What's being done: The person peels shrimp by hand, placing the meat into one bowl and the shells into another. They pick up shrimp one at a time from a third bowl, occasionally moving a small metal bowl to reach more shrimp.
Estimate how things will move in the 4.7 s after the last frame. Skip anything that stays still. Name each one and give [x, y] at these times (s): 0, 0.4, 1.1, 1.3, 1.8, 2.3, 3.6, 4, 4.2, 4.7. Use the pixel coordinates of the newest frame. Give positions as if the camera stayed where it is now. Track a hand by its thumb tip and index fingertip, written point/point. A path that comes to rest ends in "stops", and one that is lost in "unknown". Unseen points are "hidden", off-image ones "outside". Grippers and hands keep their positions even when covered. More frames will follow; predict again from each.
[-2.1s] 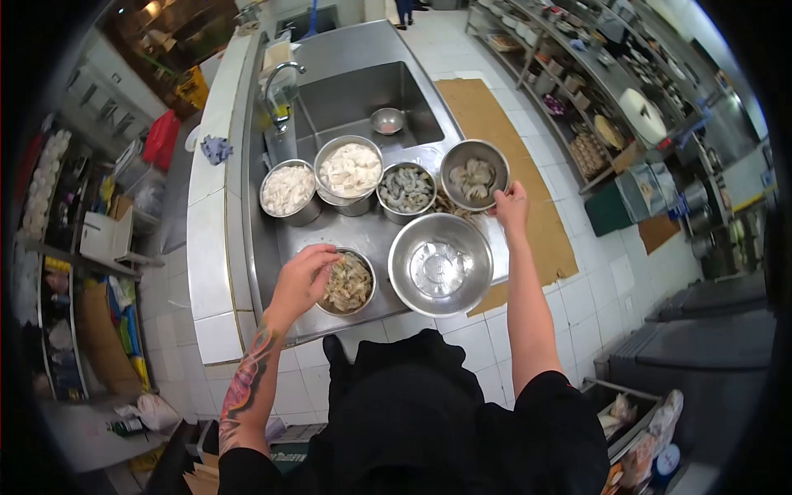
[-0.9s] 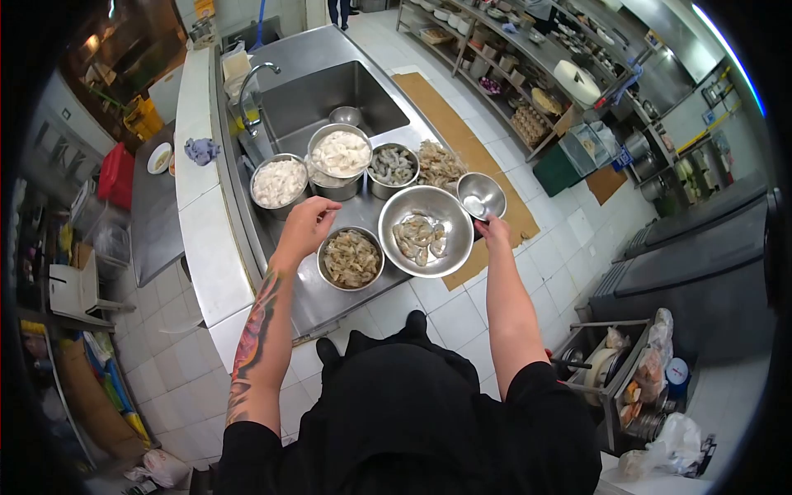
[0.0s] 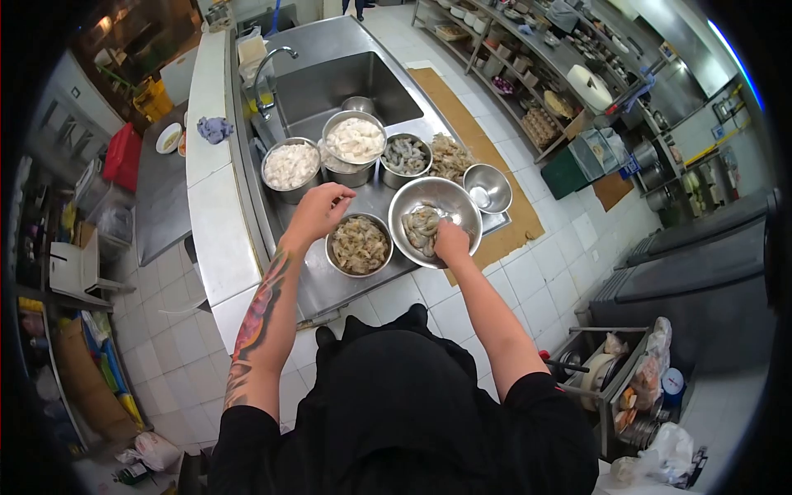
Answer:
raw grey shrimp: hidden [438, 225] [378, 212] [376, 209] [361, 204] [373, 215] hidden hidden hidden hidden
raw grey shrimp: hidden hidden hidden hidden hidden hidden [417, 236] [373, 213] stops
left hand: [348, 197]/[351, 191] [353, 205]/[358, 198] [372, 210]/[375, 201] [372, 205]/[374, 197] [353, 198]/[361, 193] [370, 214]/[370, 204] [364, 216]/[365, 205] [373, 218]/[377, 203] [363, 211]/[367, 202] [363, 211]/[370, 201]
right hand: [441, 233]/[442, 226] [442, 232]/[440, 225] [392, 205]/[383, 205] [381, 209]/[376, 213] [379, 219]/[376, 220] [380, 212]/[372, 208] [418, 237]/[419, 241] [385, 203]/[379, 209] [378, 214]/[379, 216] [369, 213]/[368, 212]

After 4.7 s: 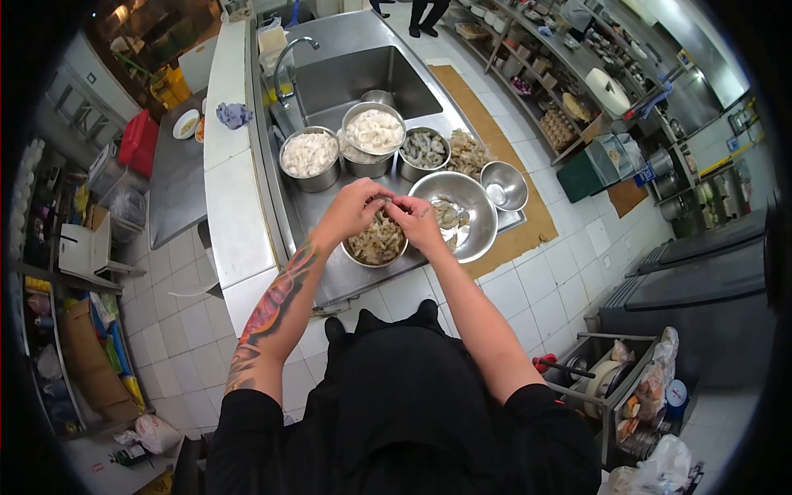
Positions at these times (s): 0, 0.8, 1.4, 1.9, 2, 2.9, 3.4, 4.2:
raw grey shrimp: [387, 203] [364, 198] [389, 200] [388, 196] [388, 195] [392, 199] [389, 195] [381, 198]
left hand: [380, 201]/[388, 191] [363, 195]/[369, 183] [386, 199]/[385, 195] [386, 196]/[387, 190] [385, 197]/[387, 192] [388, 199]/[390, 192] [386, 196]/[387, 186] [374, 192]/[377, 186]
right hand: [386, 203]/[385, 202] [384, 212]/[386, 206] [390, 202]/[387, 195] [391, 199]/[390, 189] [391, 199]/[390, 189] [394, 201]/[390, 197] [395, 193]/[395, 189] [394, 196]/[387, 201]

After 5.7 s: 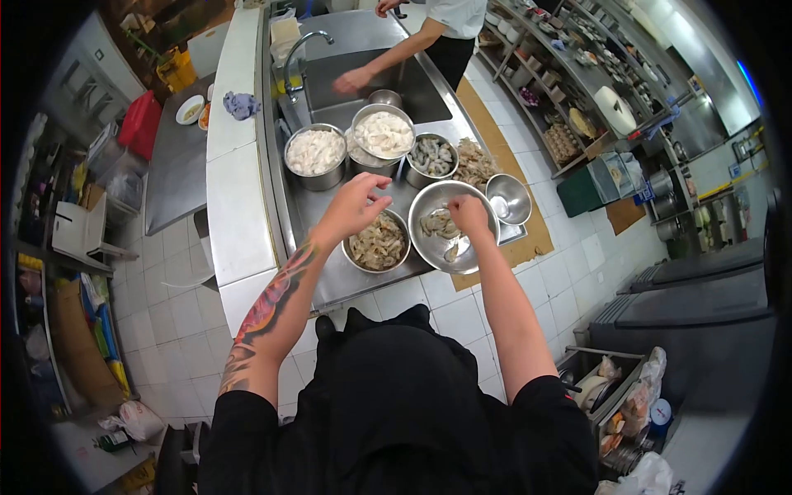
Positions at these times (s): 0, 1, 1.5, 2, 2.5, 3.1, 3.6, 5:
raw grey shrimp: hidden hidden hidden [448, 223] [412, 217] [396, 209] [382, 205] [395, 200]
left hand: [387, 197]/[388, 177] [393, 209]/[394, 199] [396, 214]/[397, 202] [393, 219]/[395, 206] [401, 218]/[403, 202] [396, 212]/[400, 202] [376, 198]/[379, 185] [391, 200]/[393, 190]
right hand: [453, 201]/[452, 201] [444, 227]/[444, 226] [448, 228]/[452, 213] [453, 228]/[455, 218] [417, 222]/[424, 198] [400, 216]/[400, 214] [389, 215]/[389, 216] [398, 200]/[400, 189]

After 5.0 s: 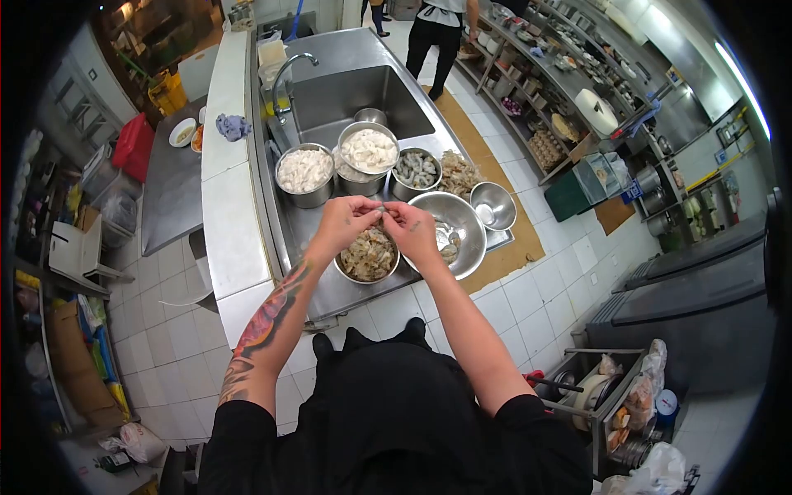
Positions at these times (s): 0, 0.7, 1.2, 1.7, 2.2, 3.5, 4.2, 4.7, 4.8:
raw grey shrimp: [381, 212] [388, 208] [379, 209] [369, 213] [372, 219] [377, 221] [373, 215] [399, 182] [415, 172]
right hand: [385, 212]/[386, 202] [395, 205]/[395, 199] [386, 207]/[385, 205] [390, 219]/[387, 216] [375, 217]/[371, 225] [381, 218]/[378, 218] [375, 235]/[375, 231] [408, 178]/[401, 175] [424, 173]/[426, 169]

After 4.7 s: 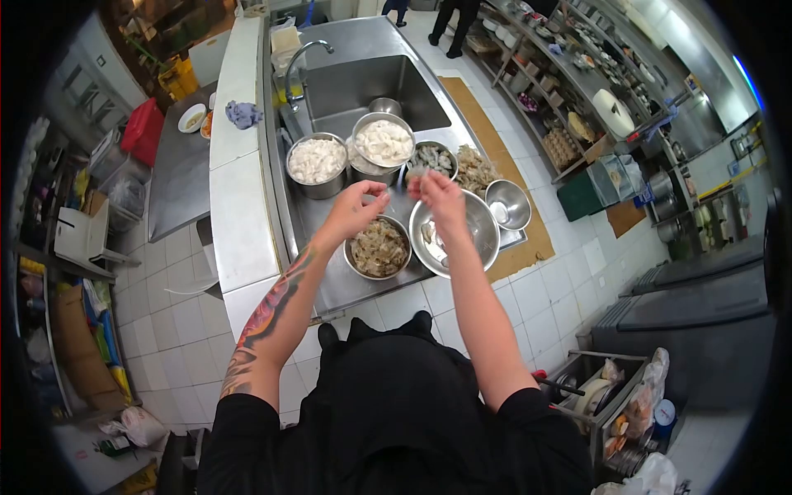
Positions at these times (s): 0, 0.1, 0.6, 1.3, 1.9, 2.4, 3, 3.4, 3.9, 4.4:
raw grey shrimp: [415, 177] [430, 167] hidden hidden hidden hidden hidden hidden hidden hidden
raw grey shrimp: hidden hidden [430, 226] [409, 224] [370, 200] [380, 209] [392, 210] [398, 210] [405, 216] [398, 210]
left hand: [387, 196]/[385, 186] [388, 195]/[384, 185] [391, 211]/[388, 194] [396, 221]/[397, 208] [370, 198]/[374, 187] [379, 205]/[380, 203] [390, 202]/[388, 201] [393, 203]/[384, 206] [387, 217]/[384, 214] [395, 206]/[394, 204]
right hand: [424, 173]/[416, 170] [439, 168]/[442, 164] [430, 226]/[432, 221] [413, 222]/[417, 218] [379, 232]/[380, 226] [385, 211]/[384, 199] [395, 211]/[390, 203] [404, 209]/[399, 202] [417, 212]/[410, 206] [402, 206]/[398, 204]

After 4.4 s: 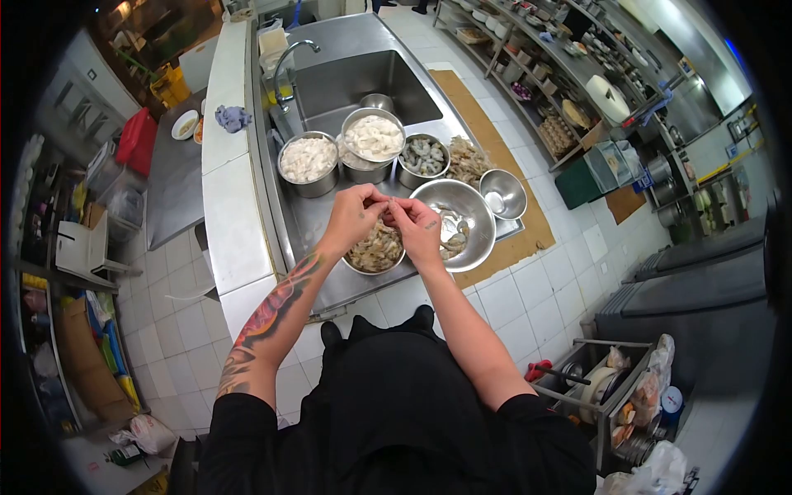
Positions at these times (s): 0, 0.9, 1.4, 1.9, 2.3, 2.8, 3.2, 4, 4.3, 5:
raw grey shrimp: [389, 204] [394, 219] [397, 211] [398, 201] [386, 202] [370, 205] [400, 186] hidden hidden hidden
raw grey shrimp: hidden hidden hidden hidden hidden hidden hidden [452, 237] [451, 230] [390, 215]
left hand: [386, 200]/[384, 198] [376, 227]/[375, 222] [388, 210]/[392, 199] [389, 207]/[393, 193] [382, 199]/[387, 188] [367, 201]/[367, 191] [387, 215]/[387, 190] [382, 216]/[383, 198] [382, 217]/[383, 200] [382, 217]/[392, 203]
right hand: [393, 200]/[389, 198] [399, 205]/[397, 200] [393, 206]/[388, 202] [396, 200]/[387, 205] [390, 204]/[388, 210] [377, 218]/[378, 211] [411, 180]/[407, 175] [461, 238]/[459, 234] [454, 229]/[458, 226] [398, 207]/[390, 202]

